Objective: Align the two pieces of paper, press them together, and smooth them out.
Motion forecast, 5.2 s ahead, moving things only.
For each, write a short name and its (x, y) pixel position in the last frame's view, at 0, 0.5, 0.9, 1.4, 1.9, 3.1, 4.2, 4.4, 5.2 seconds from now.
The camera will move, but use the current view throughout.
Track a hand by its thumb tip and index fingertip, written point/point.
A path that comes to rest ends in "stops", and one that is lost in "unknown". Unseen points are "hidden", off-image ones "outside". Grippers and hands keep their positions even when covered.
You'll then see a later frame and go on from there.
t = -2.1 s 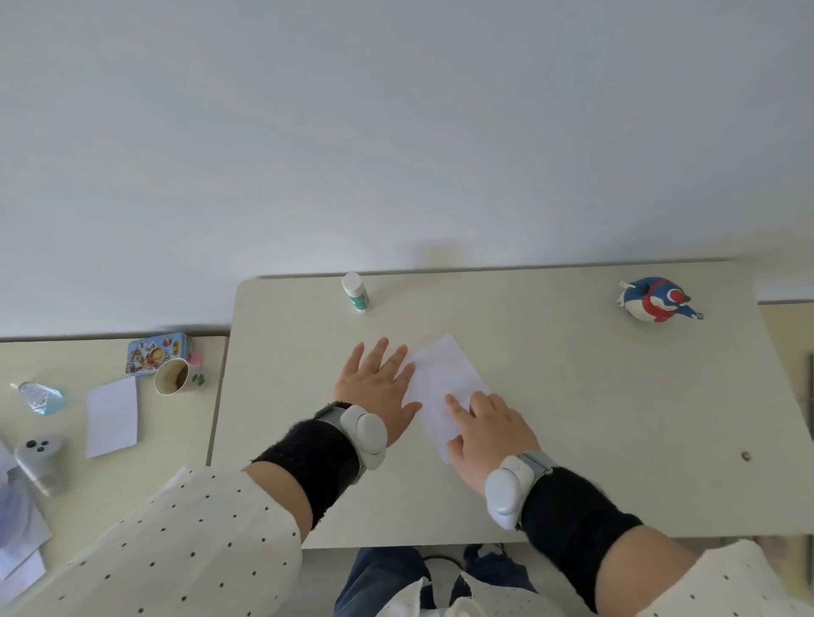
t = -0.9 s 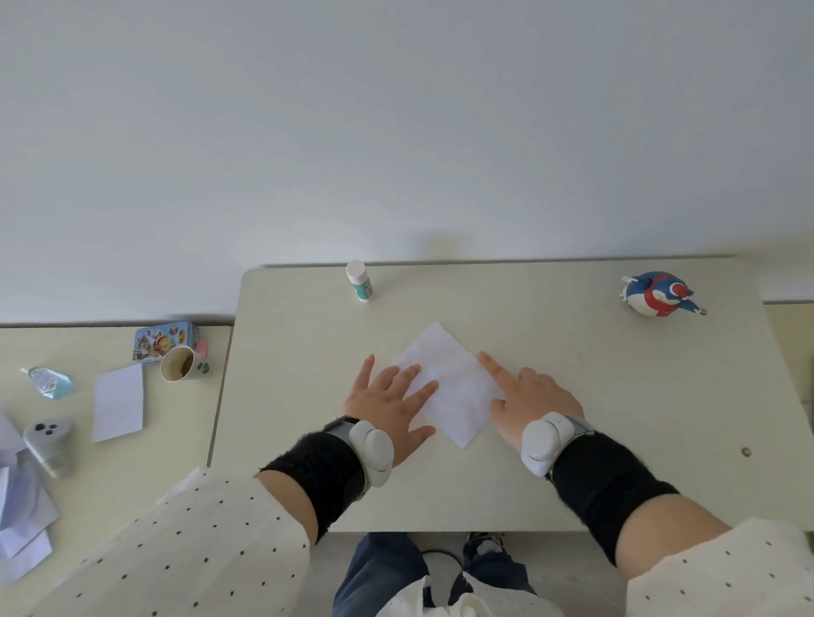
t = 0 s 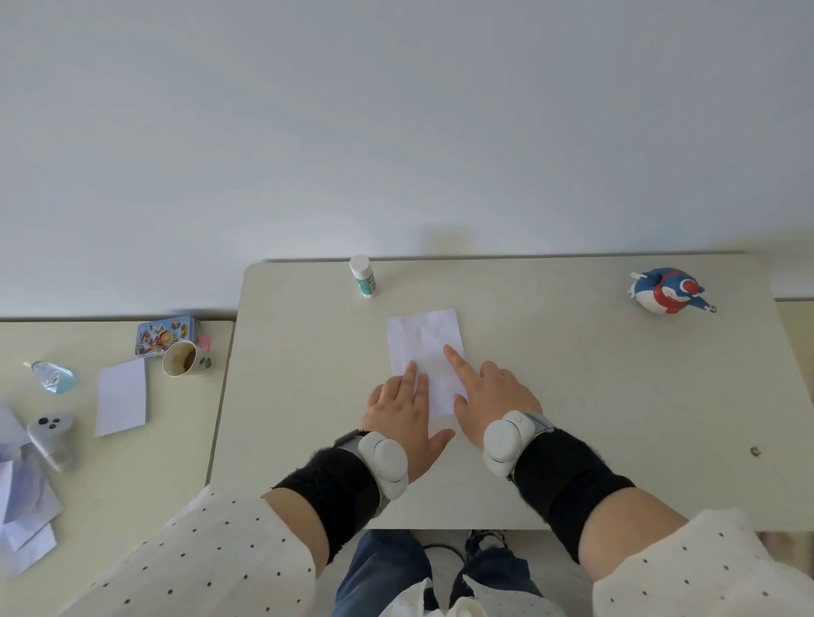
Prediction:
glued pair of white paper sheets: (429, 363) (428, 363) (431, 362) (430, 383) (432, 374) (437, 376) (438, 361) (433, 361) (434, 376)
left hand: (450, 423)/(423, 368) (435, 424)/(421, 369) (434, 421)/(421, 369) (431, 425)/(431, 372) (425, 411)/(400, 357) (423, 425)/(406, 363) (433, 422)/(410, 358) (434, 423)/(411, 360) (443, 414)/(419, 358)
right hand: (458, 386)/(450, 339) (446, 392)/(421, 354) (489, 377)/(465, 340) (451, 400)/(438, 360) (440, 410)/(459, 362) (439, 381)/(447, 330) (409, 392)/(408, 341) (426, 361)/(436, 312) (435, 380)/(423, 342)

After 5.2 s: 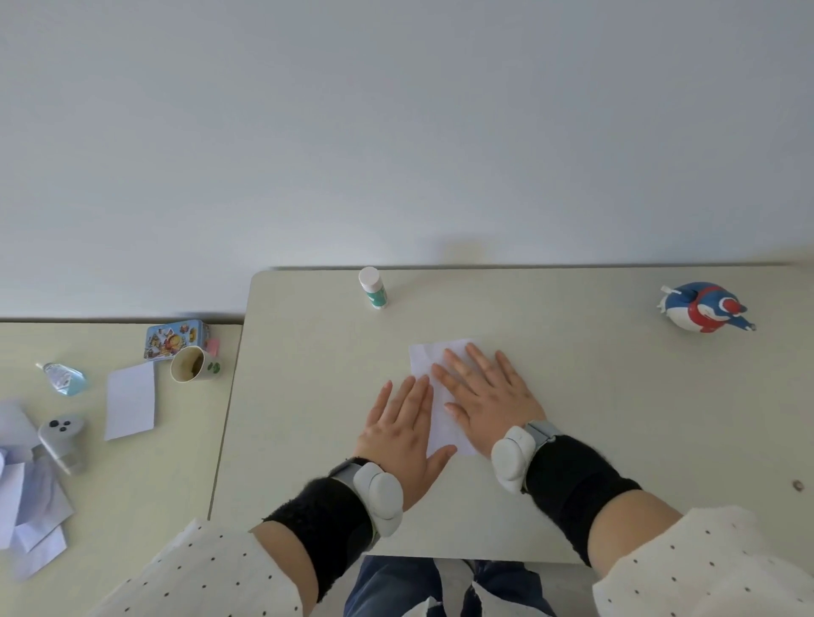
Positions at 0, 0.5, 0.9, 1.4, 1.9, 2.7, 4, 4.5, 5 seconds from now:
glued pair of white paper sheets: (448, 396) (449, 396) (456, 395) (460, 389) (467, 387) (465, 386) (457, 382) stops
left hand: (457, 439)/(432, 376) (445, 425)/(425, 359) (448, 425)/(426, 358) (451, 433)/(420, 369) (447, 441)/(423, 372) (468, 449)/(454, 379) (469, 439)/(458, 376) stops
right hand: (448, 400)/(436, 358) (451, 402)/(455, 347) (473, 376)/(487, 326) (434, 416)/(431, 367) (487, 388)/(499, 337) (452, 423)/(456, 364) (481, 381)/(488, 328) (489, 372)/(496, 325) (483, 380)/(487, 330)

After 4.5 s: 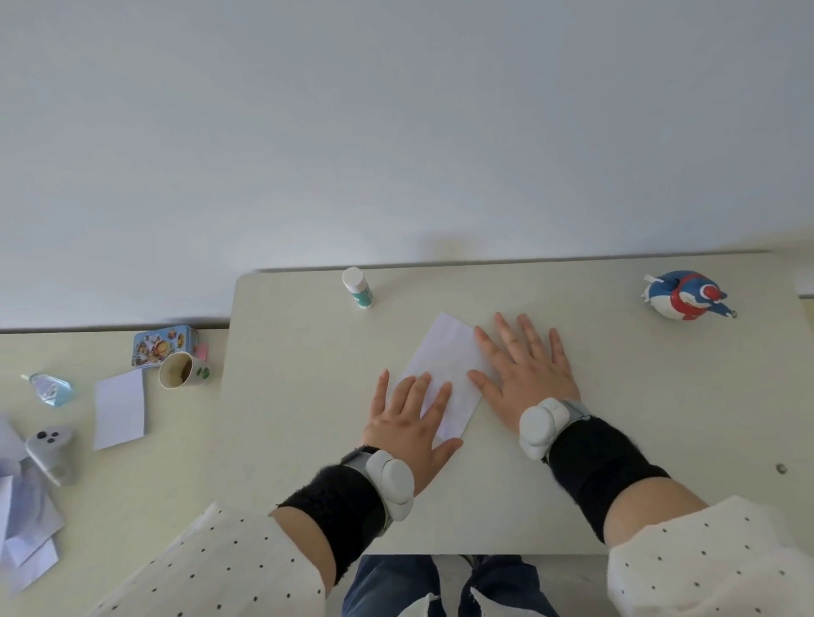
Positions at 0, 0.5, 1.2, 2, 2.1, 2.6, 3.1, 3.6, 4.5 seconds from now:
glued pair of white paper sheets: (441, 378) (443, 378) (448, 372) (447, 377) (447, 377) (451, 375) (450, 374) (455, 350) (444, 314)
left hand: (460, 433)/(448, 374) (456, 431)/(448, 373) (461, 427)/(435, 362) (489, 443)/(449, 363) (487, 446)/(446, 364) (494, 453)/(453, 375) (489, 458)/(446, 375) (482, 414)/(450, 349) (457, 361)/(432, 315)
right hand: (475, 367)/(481, 321) (469, 375)/(473, 326) (453, 410)/(446, 358) (455, 413)/(453, 362) (452, 415)/(451, 360) (467, 387)/(476, 335) (489, 407)/(498, 349) (509, 406)/(514, 359) (467, 355)/(464, 313)

